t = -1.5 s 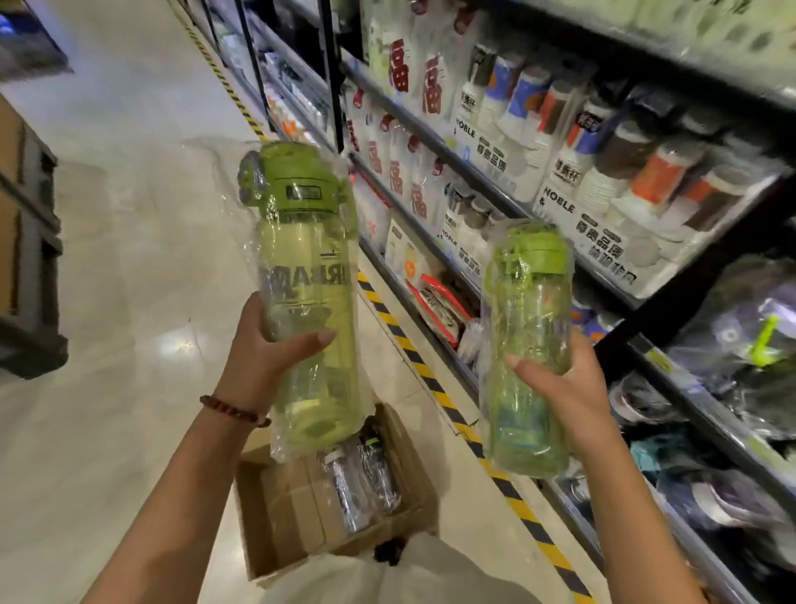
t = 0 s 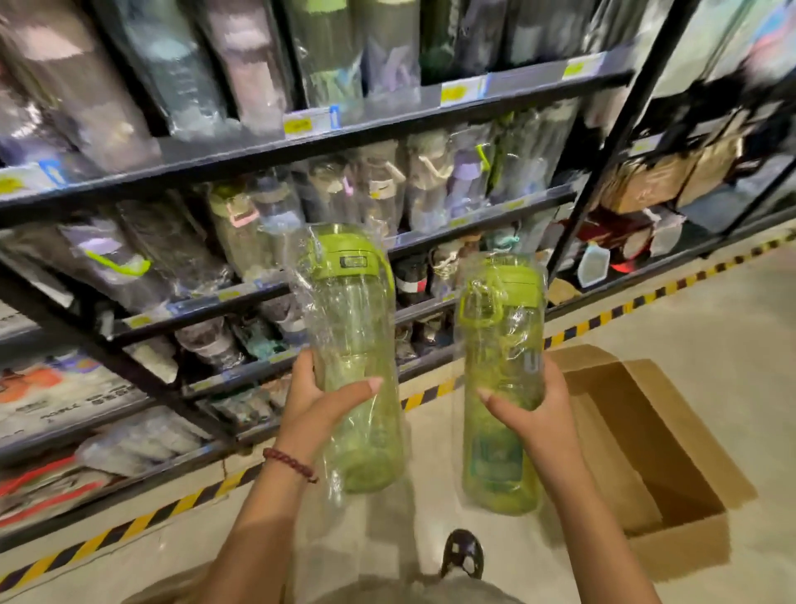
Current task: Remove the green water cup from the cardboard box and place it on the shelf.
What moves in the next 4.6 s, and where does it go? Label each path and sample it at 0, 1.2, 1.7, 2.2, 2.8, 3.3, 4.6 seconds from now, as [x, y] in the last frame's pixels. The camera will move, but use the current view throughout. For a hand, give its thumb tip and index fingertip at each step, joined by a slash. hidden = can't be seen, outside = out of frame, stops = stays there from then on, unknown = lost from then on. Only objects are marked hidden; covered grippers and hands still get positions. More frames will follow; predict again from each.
large green water bottle with flip lid: [353, 355] [495, 15] outside outside outside outside outside
green water bottle with white URB lettering: [504, 384] [569, 43] outside outside outside outside outside
left hand: [390, 385]/[343, 336] [508, 51]/[476, 24] [524, 1]/outside outside outside [493, 23]/outside [478, 41]/[447, 19]
right hand: [478, 393]/[513, 352] [543, 76]/[583, 39] [566, 11]/outside outside [551, 13]/outside [525, 19]/outside [513, 32]/[519, 6]

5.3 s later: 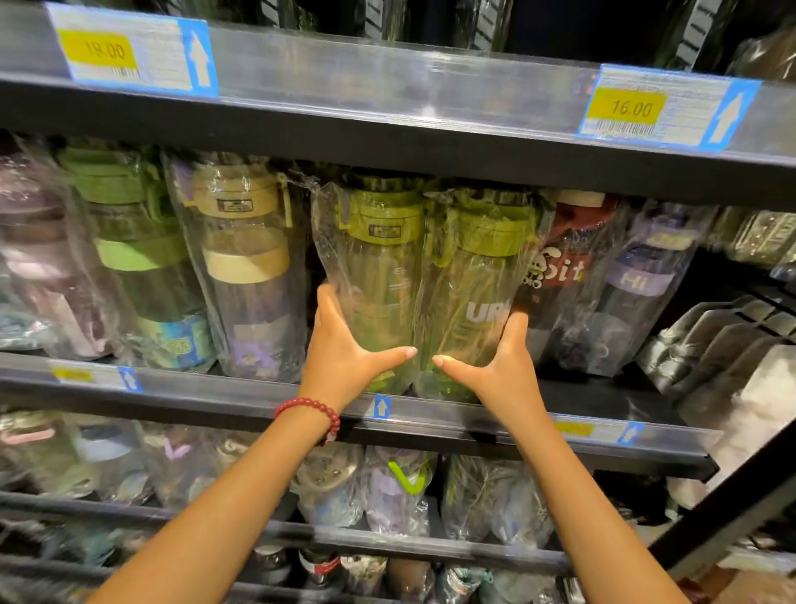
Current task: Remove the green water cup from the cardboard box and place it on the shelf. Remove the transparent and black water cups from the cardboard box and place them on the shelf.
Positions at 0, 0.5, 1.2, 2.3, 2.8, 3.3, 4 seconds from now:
large green water bottle with flip lid: [379, 284] [354, 285] stops
left hand: [419, 350]/[332, 272] [362, 352]/[322, 285] [337, 426]/[296, 331] unknown
right hand: [433, 357]/[488, 325] [427, 352]/[483, 323] [432, 415]/[477, 347] unknown

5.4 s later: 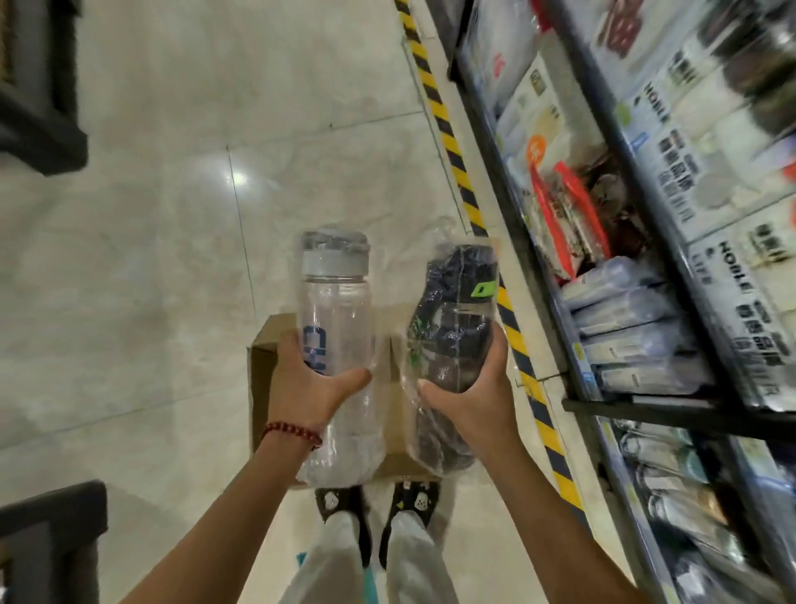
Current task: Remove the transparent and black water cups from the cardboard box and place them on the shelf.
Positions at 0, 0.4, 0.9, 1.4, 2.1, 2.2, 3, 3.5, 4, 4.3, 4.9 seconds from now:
transparent CHEER water bottle with white lid: [338, 355] [430, 202] hidden hidden hidden hidden hidden hidden hidden hidden hidden
black water bottle with lime accents: [453, 355] outside hidden hidden hidden hidden hidden hidden hidden hidden hidden
left hand: [372, 371]/[321, 332] [578, 278]/[410, 113] unknown
right hand: [416, 386]/[479, 314] [701, 341]/outside unknown

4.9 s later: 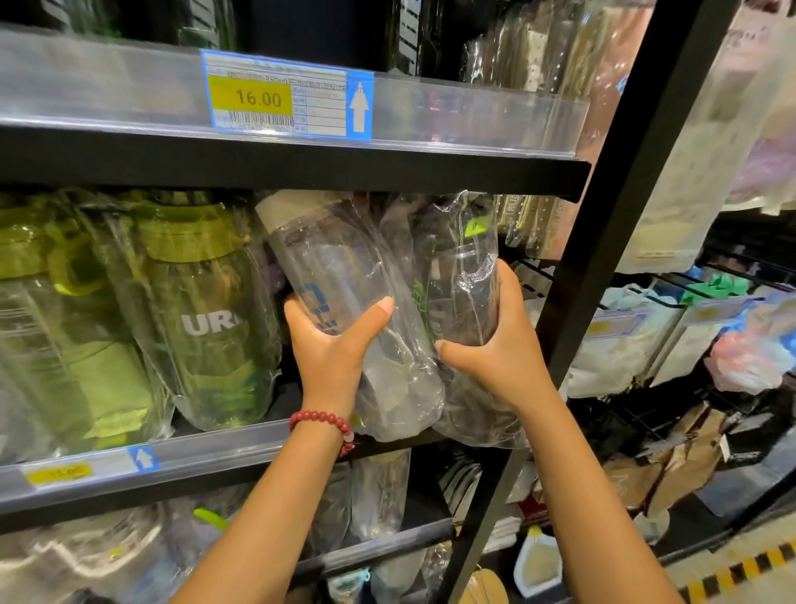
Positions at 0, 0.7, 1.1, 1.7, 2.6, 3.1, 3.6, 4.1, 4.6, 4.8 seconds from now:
transparent CHEER water bottle with white lid: [351, 311] [351, 305] [351, 305] [352, 305] [357, 307] [346, 295] stops
black water bottle with lime accents: [463, 318] [460, 311] [462, 310] [457, 303] [457, 293] [465, 293] [444, 297] [436, 297] [431, 293] [438, 296]
left hand: [389, 301]/[327, 269] [385, 299]/[330, 273] [384, 299]/[326, 270] [391, 299]/[333, 272] [379, 315]/[334, 289] [391, 308]/[310, 268] [374, 327]/[314, 293] [367, 335]/[319, 307] [373, 336]/[318, 320] [375, 334]/[318, 321]
right hand: [434, 343]/[490, 254] [432, 325]/[465, 265] [433, 327]/[473, 251] [429, 321]/[464, 256] [424, 315]/[476, 256] [440, 316]/[492, 255] [425, 331]/[459, 263] [422, 341]/[437, 276] [395, 332]/[437, 290] [414, 330]/[440, 281]

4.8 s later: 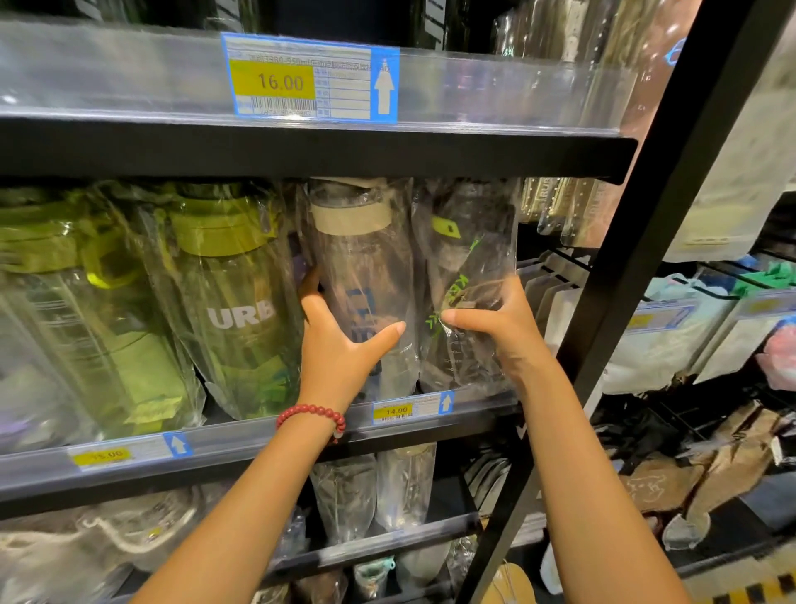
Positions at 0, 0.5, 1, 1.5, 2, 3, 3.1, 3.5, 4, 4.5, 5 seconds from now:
left hand: [400, 325]/[343, 312] [403, 319]/[336, 308] [406, 326]/[336, 316] [402, 347]/[345, 317] [401, 345]/[337, 320] [388, 359]/[334, 317] [387, 361]/[326, 309] [394, 352]/[339, 323] [392, 354]/[324, 306] stops
right hand: [441, 321]/[467, 271] [450, 326]/[453, 283] [409, 323]/[477, 255] [438, 316]/[473, 261] [442, 331]/[467, 272] [437, 329]/[490, 265] [436, 332]/[488, 265] [427, 332]/[468, 273] [441, 324]/[493, 258] [433, 342]/[470, 277] [443, 341]/[493, 274]

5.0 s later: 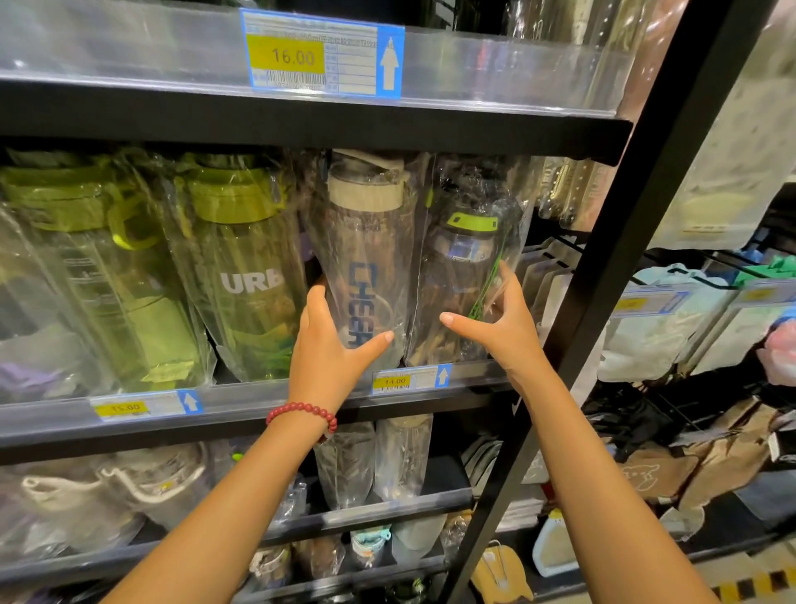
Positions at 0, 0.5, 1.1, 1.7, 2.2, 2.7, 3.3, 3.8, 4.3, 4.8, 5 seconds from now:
large green water bottle with flip lid: [109, 274] [109, 274] [109, 274] [133, 274] [147, 272] [147, 270] [166, 272] stops
transparent CHEER water bottle with white lid: [368, 262] [374, 276] stops
left hand: [390, 331]/[324, 280] [293, 330]/[251, 292] [106, 324]/[4, 267] [175, 328]/[70, 274] [175, 330]/[88, 282] [151, 346]/[64, 265] outside outside outside outside outside
right hand: [441, 316]/[493, 255] [451, 331]/[515, 273] [222, 317]/[298, 256] [216, 314]/[293, 288] [221, 318]/[284, 299] [219, 320]/[310, 268] outside outside/[45, 269] outside/[42, 315] outside/[34, 309] outside/[34, 313]

